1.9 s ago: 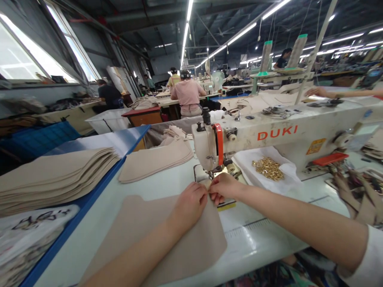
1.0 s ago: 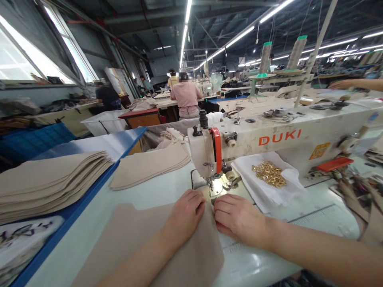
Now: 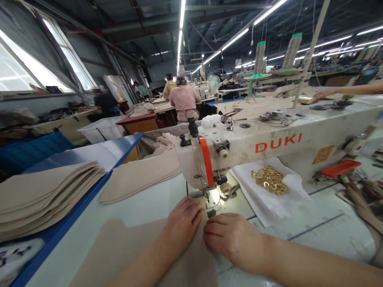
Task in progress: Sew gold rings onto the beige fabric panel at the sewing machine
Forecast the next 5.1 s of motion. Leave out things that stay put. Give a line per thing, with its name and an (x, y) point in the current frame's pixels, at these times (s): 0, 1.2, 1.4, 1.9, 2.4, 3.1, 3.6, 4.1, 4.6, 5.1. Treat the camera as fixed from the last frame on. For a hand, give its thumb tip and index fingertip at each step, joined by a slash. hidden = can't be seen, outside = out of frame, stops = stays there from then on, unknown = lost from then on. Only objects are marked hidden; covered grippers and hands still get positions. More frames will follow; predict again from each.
beige fabric panel: (150, 263) (148, 264) (147, 265) (147, 265) (146, 270) (143, 275) (156, 253) (159, 243) (157, 243) (157, 248)
left hand: (201, 209)/(203, 214) (202, 208)/(204, 214) (202, 208)/(204, 214) (202, 209)/(204, 214) (202, 209)/(204, 216) (200, 211)/(204, 214) (205, 202)/(209, 205) (205, 198)/(210, 200) stops
right hand: (208, 248)/(212, 247) (208, 244)/(210, 245) (208, 243)/(209, 244) (208, 243)/(209, 244) (211, 233)/(208, 227) (209, 230)/(208, 225) (214, 219)/(211, 215) (214, 214)/(211, 210) stops

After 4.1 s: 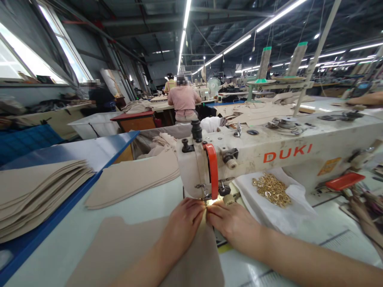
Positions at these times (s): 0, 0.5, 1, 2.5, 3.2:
beige fabric panel: (150, 260) (148, 260) (147, 265) (146, 263) (131, 283)
left hand: (204, 207)/(208, 210) (204, 206)/(207, 212) (203, 207)/(207, 210) (199, 215)/(206, 208) (195, 230)/(203, 220)
right hand: (213, 225)/(209, 221) (212, 225)/(208, 221) (212, 226)/(208, 220) (211, 231)/(209, 227) (208, 250)/(208, 247)

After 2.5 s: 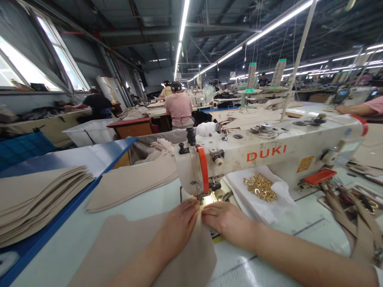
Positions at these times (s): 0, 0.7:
beige fabric panel: (147, 257) (134, 274)
left hand: (195, 212)/(202, 206) (191, 226)/(199, 217)
right hand: (206, 227)/(204, 223) (203, 243)/(203, 241)

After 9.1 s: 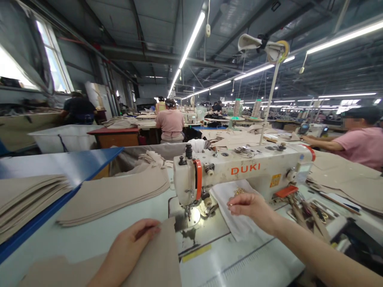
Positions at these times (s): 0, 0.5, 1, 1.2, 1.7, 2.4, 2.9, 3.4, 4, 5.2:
beige fabric panel: (114, 273) outside outside stops
small gold ring: (230, 206) (215, 229) (186, 236) (175, 238) (173, 238) (166, 243) (167, 243) (164, 245) (165, 242) (168, 243)
small beige fabric tab: hidden hidden (169, 243) (170, 238) (168, 239) (163, 245) (163, 248) (163, 248) (168, 242) (171, 242)
left hand: (157, 229)/(160, 228) (156, 235)/(161, 233) (166, 246)/(170, 241) (165, 243)/(167, 239) (167, 241)/(165, 238) (167, 236)/(162, 240) (170, 244)/(163, 247) (167, 247)/(158, 249) (170, 244)/(160, 247) (166, 246)/(169, 249)
right hand: (227, 207)/(226, 206) (214, 234)/(211, 228) unknown

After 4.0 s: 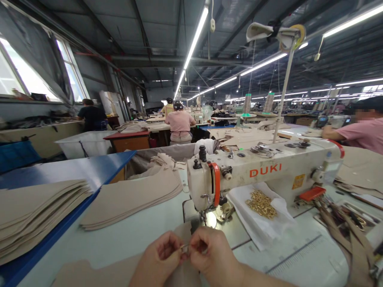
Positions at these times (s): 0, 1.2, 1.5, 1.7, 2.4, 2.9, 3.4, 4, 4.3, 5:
beige fabric panel: (123, 276) (123, 276) (123, 276) outside outside outside outside outside outside outside
small gold ring: (183, 249) (186, 250) (187, 250) (190, 255) hidden hidden hidden hidden hidden hidden
small beige fabric tab: (186, 249) (189, 249) (190, 249) (195, 252) hidden hidden hidden hidden hidden hidden
left hand: (188, 252)/(178, 254) (185, 253)/(187, 256) (184, 253)/(187, 255) (174, 246)/(178, 242) (195, 250)/(200, 249) (198, 245)/(202, 254) stops
right hand: (191, 254)/(192, 256) (192, 250)/(189, 258) (195, 249)/(191, 257) (202, 254)/(200, 260) (204, 245)/(205, 248) (206, 242)/(206, 249) (227, 281)/(218, 278) (210, 265)/(205, 261) (209, 266)/(204, 262) (221, 283)/(217, 278)

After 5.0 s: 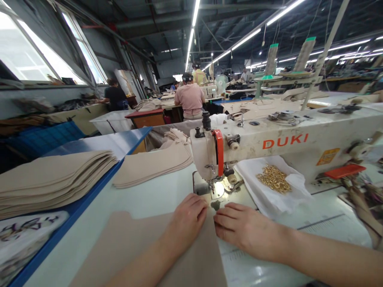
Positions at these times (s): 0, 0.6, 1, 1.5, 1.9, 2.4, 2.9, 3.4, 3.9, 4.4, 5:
beige fabric panel: (153, 255) (154, 251) (156, 250) (154, 254) (152, 258) (163, 235) (167, 229) (166, 231) (163, 235) (163, 229) (163, 227)
left hand: (205, 206)/(208, 213) (207, 206)/(210, 211) (208, 206)/(210, 211) (207, 206)/(210, 211) (205, 209)/(210, 210) (211, 195)/(216, 195) (211, 190)/(215, 193) (210, 191)/(214, 193) (208, 195)/(213, 192) stops
right hand: (223, 238)/(219, 234) (213, 232)/(213, 229) (212, 232)/(213, 229) (213, 222)/(211, 219) (213, 225)/(212, 221) (217, 210)/(215, 205) (218, 205)/(214, 201) (219, 208)/(215, 202) (218, 213)/(216, 210) stops

